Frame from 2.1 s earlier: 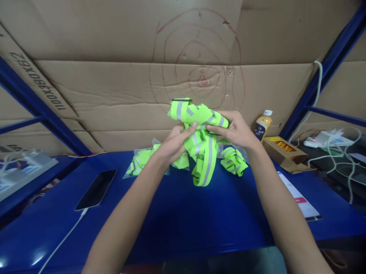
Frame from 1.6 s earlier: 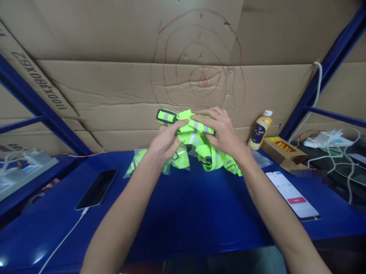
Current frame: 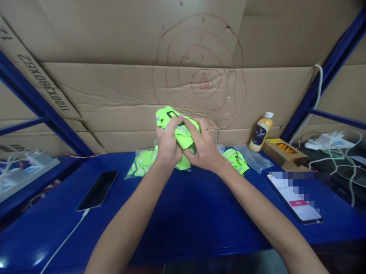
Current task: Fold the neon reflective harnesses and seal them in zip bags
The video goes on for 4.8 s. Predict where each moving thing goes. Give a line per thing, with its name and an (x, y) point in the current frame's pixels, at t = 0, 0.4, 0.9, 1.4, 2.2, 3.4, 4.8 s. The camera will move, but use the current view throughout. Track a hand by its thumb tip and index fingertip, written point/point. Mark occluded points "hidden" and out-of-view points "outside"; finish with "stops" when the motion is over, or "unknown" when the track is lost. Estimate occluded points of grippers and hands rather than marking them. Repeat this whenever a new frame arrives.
neon reflective harness: (178, 128) (169, 119) (182, 125) (191, 131) (184, 126) (187, 137) (236, 113)
left hand: (183, 115)/(175, 119) (183, 113)/(165, 98) (191, 118)/(171, 94) (179, 119)/(186, 102) (182, 108)/(184, 114) (170, 114)/(182, 126) (215, 155)/(214, 135)
right hand: (187, 143)/(180, 119) (185, 124)/(184, 119) (191, 117)/(183, 123) (190, 131)/(187, 127) (180, 135)/(186, 127) (174, 145)/(185, 125) (229, 120)/(232, 111)

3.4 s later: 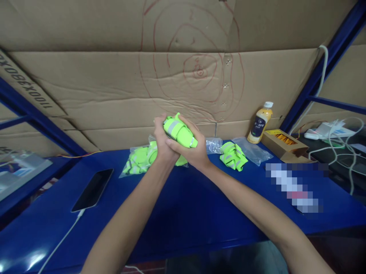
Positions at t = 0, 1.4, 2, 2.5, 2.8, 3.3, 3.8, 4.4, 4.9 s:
neon reflective harness: (180, 132) (233, 103) (247, 109) (230, 123) (231, 124) (223, 124) (221, 127) (212, 124) (215, 126)
clear zip bag: (212, 145) (210, 146) (207, 124) (202, 131) (201, 131) (185, 123) (191, 127) (193, 130) (193, 130)
left hand: (159, 106)/(174, 120) (211, 149)/(210, 128) (208, 135)/(205, 115) (209, 142)/(209, 113) (213, 143)/(211, 120) (210, 135)/(210, 111) (211, 139)/(212, 116) (206, 141)/(204, 117) (203, 144)/(209, 118)
right hand: (165, 141)/(177, 118) (225, 111)/(228, 102) (243, 122)/(239, 110) (229, 138)/(227, 128) (232, 139)/(233, 132) (222, 140)/(223, 129) (217, 140)/(220, 132) (206, 147)/(205, 112) (214, 140)/(212, 120)

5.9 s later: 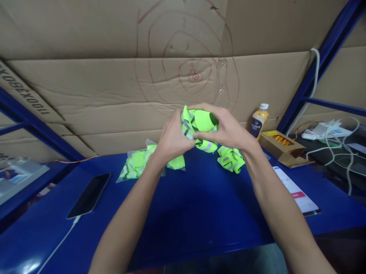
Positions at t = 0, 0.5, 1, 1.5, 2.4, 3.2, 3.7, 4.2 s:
neon reflective harness: (198, 127) (208, 137) (187, 123) (197, 125) (201, 133) (187, 143) (184, 147) (194, 143)
clear zip bag: (183, 134) (193, 142) (174, 144) (184, 132) (194, 136) (185, 143) (182, 143) (194, 143)
left hand: (195, 138)/(191, 116) (206, 148)/(204, 125) (197, 127)/(180, 111) (206, 141)/(193, 112) (218, 145)/(199, 105) (211, 135)/(190, 98) (198, 115)/(172, 98) (171, 97)/(187, 111)
right hand: (194, 139)/(186, 113) (204, 145)/(197, 137) (204, 157)/(190, 95) (189, 128)/(195, 115) (202, 140)/(193, 129) (186, 134)/(193, 138) (185, 137)/(188, 126) (199, 111)/(204, 116)

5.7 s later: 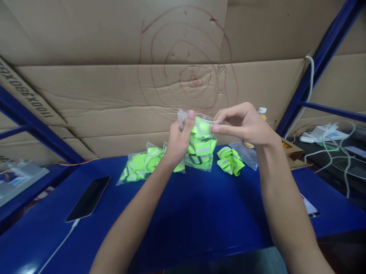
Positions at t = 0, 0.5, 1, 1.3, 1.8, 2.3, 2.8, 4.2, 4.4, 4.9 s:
neon reflective harness: hidden hidden (189, 146) (195, 141) (187, 138) (187, 140) (184, 192) (203, 202) (203, 201) (187, 199)
clear zip bag: hidden hidden (189, 141) (193, 138) (186, 135) (186, 136) (185, 188) (203, 199) (202, 199) (187, 196)
right hand: (211, 139)/(212, 134) (190, 153)/(195, 153) (203, 137)/(208, 130) (212, 126)/(219, 119) (202, 113)/(208, 118) (200, 113)/(206, 119) (187, 149)/(196, 150) (193, 163)/(198, 165) (197, 159)/(204, 163) (204, 153)/(208, 157)

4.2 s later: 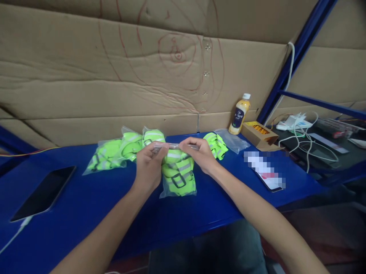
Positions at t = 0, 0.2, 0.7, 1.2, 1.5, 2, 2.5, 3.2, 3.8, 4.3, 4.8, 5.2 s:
neon reflective harness: (178, 172) (178, 171) (170, 168) (171, 150) (167, 145) (170, 137) stops
clear zip bag: (178, 170) (178, 169) (170, 166) (171, 150) (167, 145) (170, 137) stops
neon reflective harness: (216, 145) (216, 145) (216, 145) (216, 145) (216, 145) (206, 139) (176, 151) (168, 141) (169, 143) (196, 144) (204, 140) (213, 141)
left hand: (171, 144)/(169, 146) (168, 141)/(169, 145) (157, 135)/(161, 136) (158, 148)/(160, 141) (165, 150)/(166, 140) (182, 156)/(183, 152) (182, 148)/(183, 146) (151, 138)/(158, 133) (178, 154)/(173, 132) (188, 163)/(186, 146) (194, 167)/(194, 154) (195, 171)/(201, 159)
right hand: (175, 145)/(181, 148) (180, 141)/(188, 147) (188, 136)/(193, 142) (172, 159)/(181, 138) (174, 150)/(182, 130) (207, 143)/(207, 135) (184, 146)/(183, 148) (197, 134)/(199, 141) (182, 155)/(184, 128) (199, 135)/(206, 135) unknown

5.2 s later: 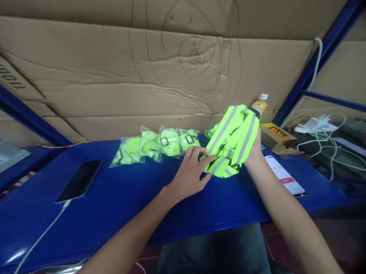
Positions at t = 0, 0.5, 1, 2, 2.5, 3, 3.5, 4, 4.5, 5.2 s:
neon reflective harness: (231, 142) (200, 147) (202, 160) (208, 147) (222, 107) (221, 9) (212, 125) (208, 128) (208, 130) (204, 125)
left hand: (210, 170)/(216, 159) (180, 139)/(180, 140) (196, 151)/(197, 149) (189, 137)/(186, 133) (208, 83)/(204, 74) (193, 23)/outside (214, 103)/(208, 95) (194, 91)/(197, 107) (198, 110)/(196, 97) (200, 116)/(197, 101)
right hand: (245, 114)/(228, 123) (224, 139)/(225, 121) (190, 153)/(190, 145) (212, 126)/(212, 130) (208, 74)/(219, 69) outside (211, 95)/(216, 94) (205, 99)/(207, 98) (205, 109)/(206, 107) (210, 106)/(205, 94)

